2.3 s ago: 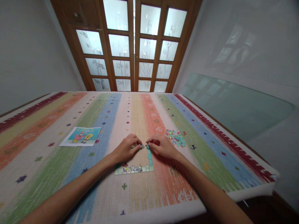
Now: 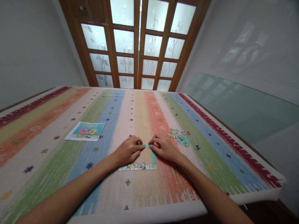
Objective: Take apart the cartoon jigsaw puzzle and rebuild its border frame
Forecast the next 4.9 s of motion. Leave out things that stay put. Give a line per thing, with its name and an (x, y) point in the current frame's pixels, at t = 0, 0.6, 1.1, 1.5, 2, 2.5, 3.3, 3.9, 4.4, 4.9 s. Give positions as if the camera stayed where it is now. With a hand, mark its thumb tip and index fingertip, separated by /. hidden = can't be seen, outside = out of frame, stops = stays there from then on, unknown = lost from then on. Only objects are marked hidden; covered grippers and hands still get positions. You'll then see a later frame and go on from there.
jigsaw puzzle border frame: (138, 157) (138, 157) (138, 157) (138, 157) (138, 157) (137, 157) (137, 151) (138, 150) stops
left hand: (140, 150)/(147, 150) (140, 149)/(147, 149) (140, 149)/(146, 149) (140, 149)/(146, 149) (137, 141)/(142, 139) (123, 172)/(131, 146) (120, 158)/(126, 140) stops
right hand: (150, 146)/(149, 147) (150, 145)/(148, 147) (149, 144)/(151, 146) (153, 143)/(155, 144) (151, 149)/(151, 143) (156, 170)/(148, 146) (153, 159)/(150, 143) (153, 158)/(150, 144) stops

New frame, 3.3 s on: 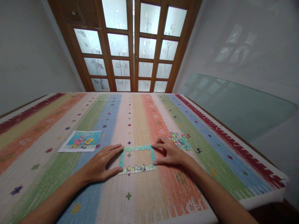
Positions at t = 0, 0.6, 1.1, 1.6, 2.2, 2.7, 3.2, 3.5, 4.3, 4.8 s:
left hand: (119, 168)/(124, 148) (119, 167)/(124, 148) (119, 167)/(124, 148) (120, 167)/(124, 147) (120, 165)/(124, 145) (120, 166)/(124, 145) (121, 166)/(123, 144) (121, 165)/(123, 144) (120, 160)/(125, 152) (120, 162)/(125, 153)
right hand: (154, 166)/(150, 149) (154, 165)/(150, 150) (153, 166)/(151, 151) (153, 164)/(151, 150) (154, 161)/(151, 146) (154, 161)/(150, 146) (154, 166)/(149, 139) (154, 164)/(149, 140) (154, 164)/(147, 143) (154, 164)/(148, 144)

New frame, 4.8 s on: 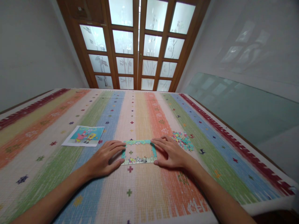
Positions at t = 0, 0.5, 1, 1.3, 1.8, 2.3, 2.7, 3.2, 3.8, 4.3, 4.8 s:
pale multicolored jigsaw piece: hidden hidden hidden hidden hidden hidden hidden hidden (185, 133) (175, 128) (136, 143)
left hand: (122, 159)/(127, 151) (122, 157)/(125, 157) (121, 160)/(126, 144) (121, 159)/(125, 143) (121, 161)/(126, 143) (122, 160)/(126, 142) (122, 161)/(126, 142) (121, 159)/(126, 141) (121, 155)/(126, 140) (121, 153)/(126, 140) (130, 148)/(135, 142)
right hand: (155, 163)/(150, 143) (155, 162)/(150, 143) (156, 162)/(151, 144) (155, 163)/(151, 142) (156, 162)/(151, 141) (156, 161)/(150, 142) (156, 161)/(150, 142) (160, 150)/(156, 138) (185, 133)/(185, 134) (175, 128)/(173, 129) (139, 147)/(136, 145)

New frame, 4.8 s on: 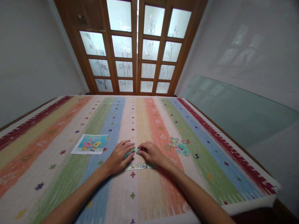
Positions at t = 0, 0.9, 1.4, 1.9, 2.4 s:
left hand: (132, 155)/(136, 149) (135, 164)/(140, 156) (135, 165)/(140, 155) (135, 165)/(141, 155) (134, 162)/(139, 153)
right hand: (139, 153)/(137, 151) (140, 154)/(140, 154) (140, 154)/(140, 154) (149, 147)/(144, 147) (187, 140)/(183, 139)

